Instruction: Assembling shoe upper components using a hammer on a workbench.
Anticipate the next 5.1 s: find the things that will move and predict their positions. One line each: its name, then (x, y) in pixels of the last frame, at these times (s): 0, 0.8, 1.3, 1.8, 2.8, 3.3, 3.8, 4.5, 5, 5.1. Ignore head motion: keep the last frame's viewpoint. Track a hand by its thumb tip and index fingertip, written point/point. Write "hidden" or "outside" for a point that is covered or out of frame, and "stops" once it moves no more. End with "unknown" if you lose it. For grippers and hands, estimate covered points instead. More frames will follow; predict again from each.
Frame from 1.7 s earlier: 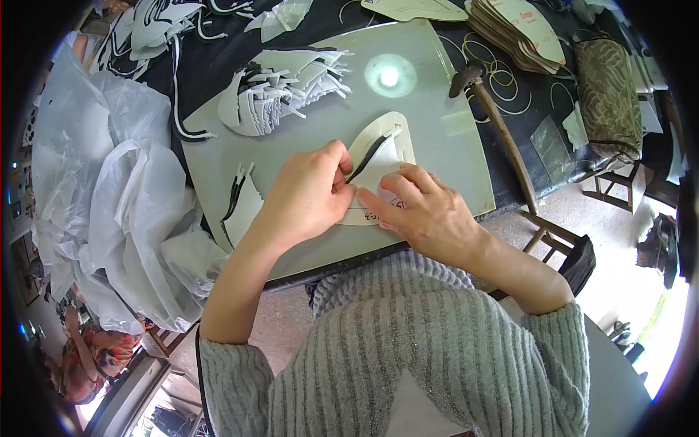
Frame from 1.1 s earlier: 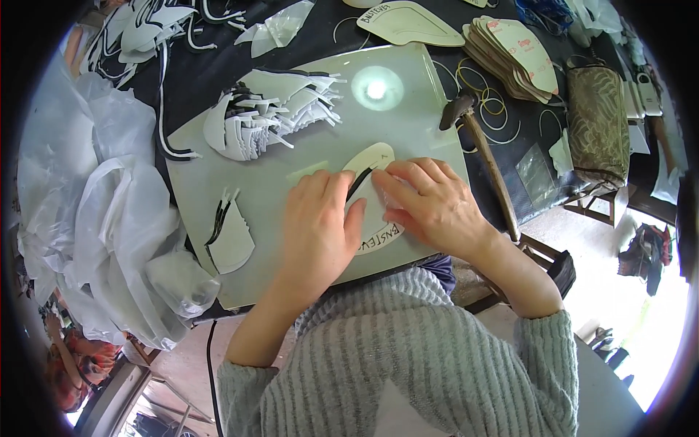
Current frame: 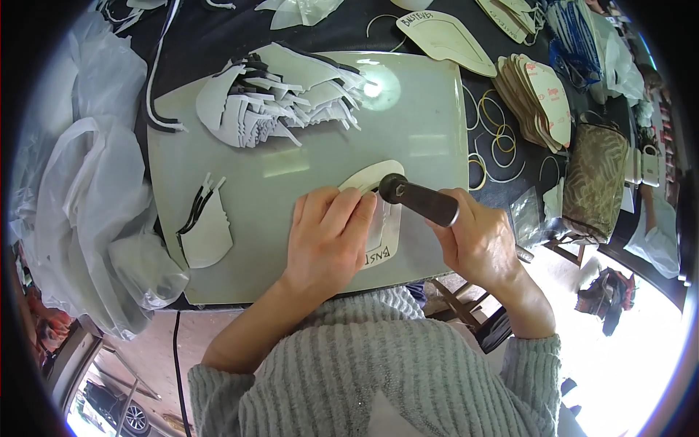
wooden-handled hammer: (428, 203) (413, 201) (413, 210) (408, 208) (422, 216) (421, 190) (392, 211) (384, 224) stops
white shoe upper piece with black trim: (372, 221) (374, 222) (375, 224) (373, 225) (371, 225) (369, 220) (367, 229) (362, 235) (358, 236) (357, 238)
left hand: (358, 220)/(372, 197) (351, 224)/(365, 204) (353, 222)/(363, 203) (356, 219)/(362, 203) (351, 236)/(355, 211) (344, 227)/(349, 209) (346, 240)/(350, 216) (338, 248)/(341, 223) (330, 243)/(334, 230) (330, 243)/(335, 228)
right hand: (430, 213)/(449, 209) (419, 213)/(443, 210) (418, 225)/(446, 222) (411, 221)/(438, 221) (406, 229)/(435, 228) (418, 209)/(443, 208) (398, 235)/(423, 232) (394, 239)/(419, 235) (391, 237)/(420, 230) (391, 238)/(421, 228)

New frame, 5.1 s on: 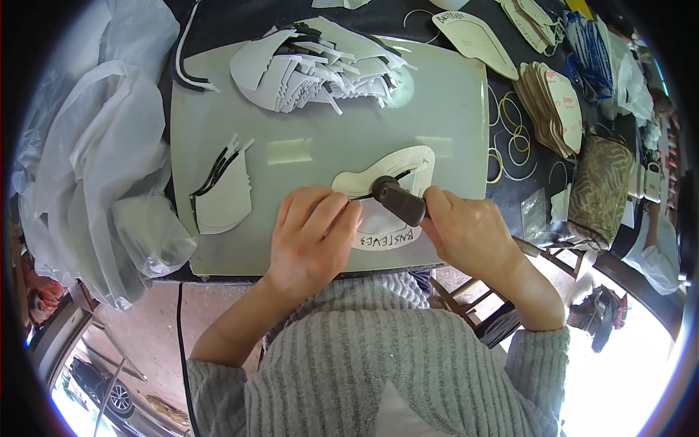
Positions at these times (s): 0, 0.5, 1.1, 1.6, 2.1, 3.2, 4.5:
wooden-handled hammer: (405, 204) (400, 214) (389, 213) (380, 207) (466, 175) (445, 159) (425, 138)
cream cardboard template with lettering: (387, 201) (383, 205) (381, 207) (380, 207) (384, 208) (364, 183) (364, 183)
white shoe upper piece with black trim: (378, 216) (373, 222) (372, 222) (371, 222) (380, 211) (346, 193) (225, 183)
left hand: (350, 220)/(358, 204) (346, 220)/(352, 205) (336, 222)/(342, 208) (343, 216)/(332, 213) (342, 195)/(345, 175) (392, 204)/(387, 197) (235, 41)/outside
right hand: (411, 219)/(440, 212) (409, 223)/(433, 212) (403, 222)/(422, 218) (382, 220)/(413, 210) (447, 196)/(471, 197) (448, 141)/(428, 153) (423, 109)/(410, 130)

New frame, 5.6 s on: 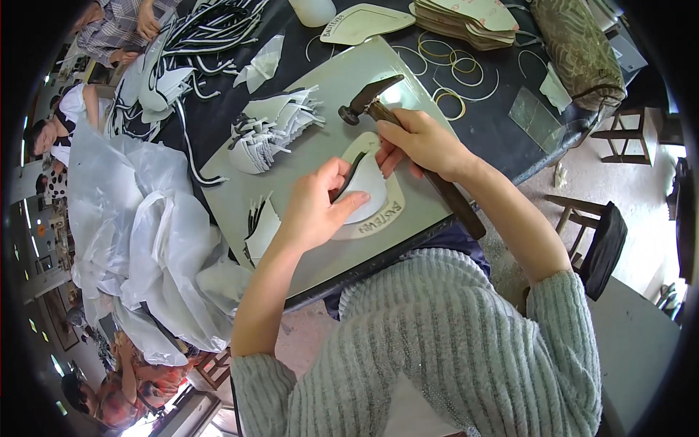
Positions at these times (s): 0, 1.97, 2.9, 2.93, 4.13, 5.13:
wooden-handled hammer: (395, 127) (398, 161) (390, 158) (390, 158) (420, 164) (417, 171)
cream cardboard template with lettering: (369, 192) (369, 192) (369, 192) (369, 192) (382, 203) (384, 205)
white shoe upper piece with black trim: (365, 188) (361, 190) (358, 194) (358, 194) (381, 206) (387, 209)
left hand: (367, 194)/(353, 180) (359, 200)/(340, 184) (336, 208)/(328, 216) (337, 209)/(328, 217) (365, 222)/(365, 199) (370, 197)/(371, 192)
right hand: (379, 126)/(382, 143) (388, 167)/(401, 179) (381, 167)/(383, 171) (381, 167)/(384, 171) (418, 180)/(440, 167) (423, 188)/(444, 174)

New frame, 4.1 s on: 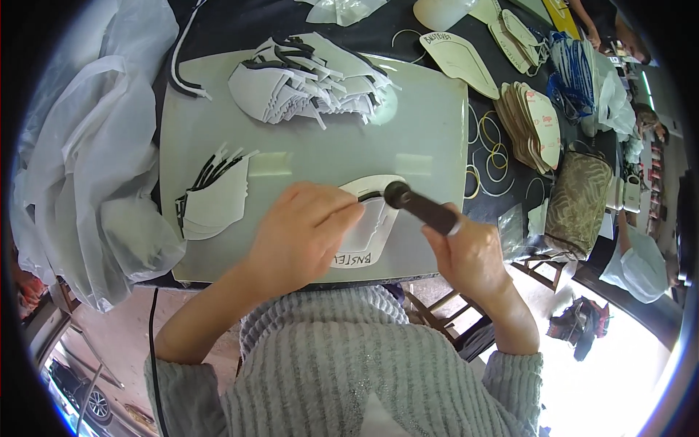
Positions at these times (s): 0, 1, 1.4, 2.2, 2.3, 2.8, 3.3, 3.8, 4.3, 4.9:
wooden-handled hammer: (430, 213) (415, 213) (416, 213) (409, 205) (425, 201) (404, 214) (406, 213) (406, 223) (420, 235) (402, 215)
left hand: (342, 233)/(359, 213) (362, 211)/(369, 209) (359, 211)/(370, 203) (358, 215)/(372, 205) (357, 215)/(371, 206) (350, 223)/(363, 213) (350, 233)/(362, 213) (351, 232)/(362, 213) (346, 236)/(359, 221) (342, 233)/(350, 217)
right hand: (420, 227)/(446, 227) (412, 231)/(437, 230) (412, 230)/(438, 232) (420, 221)/(447, 220) (420, 222)/(447, 221) (409, 230)/(436, 227) (411, 230)/(437, 229) (411, 235)/(439, 235) (404, 241)/(431, 242) (400, 233)/(427, 236)

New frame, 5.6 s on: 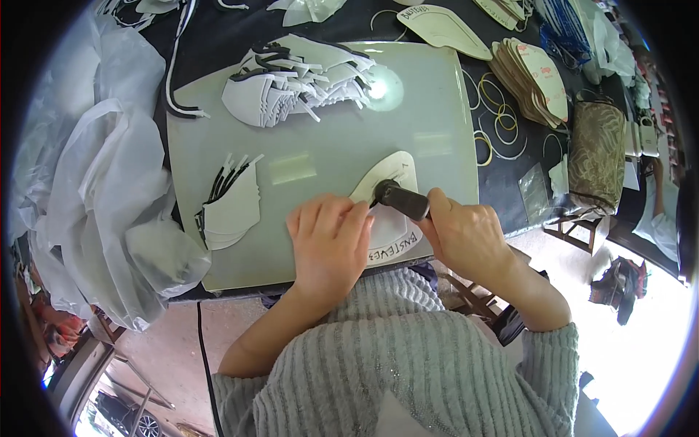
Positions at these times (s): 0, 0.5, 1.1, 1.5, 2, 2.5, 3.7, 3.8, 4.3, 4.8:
wooden-handled hammer: (408, 203) (400, 212) (397, 216) (402, 215) (405, 226) (389, 232) (418, 192) (424, 176) (418, 182) (453, 175)
white shoe upper piece with black trim: (384, 224) (384, 230) (381, 231) (379, 232) (375, 239) (387, 219) (380, 220) (381, 217) (376, 214) (390, 189)
left hand: (361, 223)/(367, 209) (359, 233)/(367, 216) (354, 236)/(361, 223) (348, 247)/(352, 231) (349, 242)/(352, 228) (347, 241)/(348, 234) (343, 213)/(345, 202) (343, 213)/(345, 203) (341, 210)/(338, 200) (408, 198)/(375, 202)
right hand: (411, 220)/(440, 215) (415, 225)/(439, 218) (411, 228)/(438, 222) (409, 228)/(437, 218) (419, 240)/(435, 222) (398, 243)/(421, 230) (415, 209)/(441, 208) (424, 200)/(450, 200) (422, 197)/(442, 198) (462, 155)/(432, 179)

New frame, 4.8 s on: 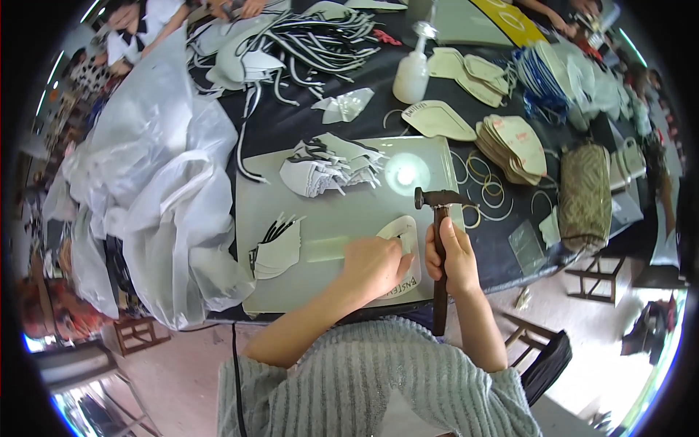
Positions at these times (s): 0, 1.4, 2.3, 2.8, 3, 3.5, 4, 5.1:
wooden-handled hammer: (441, 232) (431, 219) (427, 220) (431, 232) (430, 233) (427, 227) (426, 226) (419, 230)
white shoe upper piece with black trim: (398, 249) (282, 251) stops
white shoe upper piece with black trim: (295, 177) (290, 168) (300, 179) (324, 204) (381, 243) (388, 245) (382, 246) (382, 252)
left hand: (410, 255)/(384, 258) (291, 170)/(286, 147) (298, 179)/(285, 175) (321, 190)/(316, 174) (375, 235)/(374, 225) (389, 252)/(380, 225) (383, 250)/(374, 219) (366, 255)/(354, 236)
right hand: (446, 215)/(426, 236) (428, 208)/(419, 226) (421, 212)/(417, 231) (426, 224)/(422, 243) (426, 226)/(420, 245) (420, 224)/(418, 244) (418, 226)/(417, 244) (412, 231)/(412, 248)

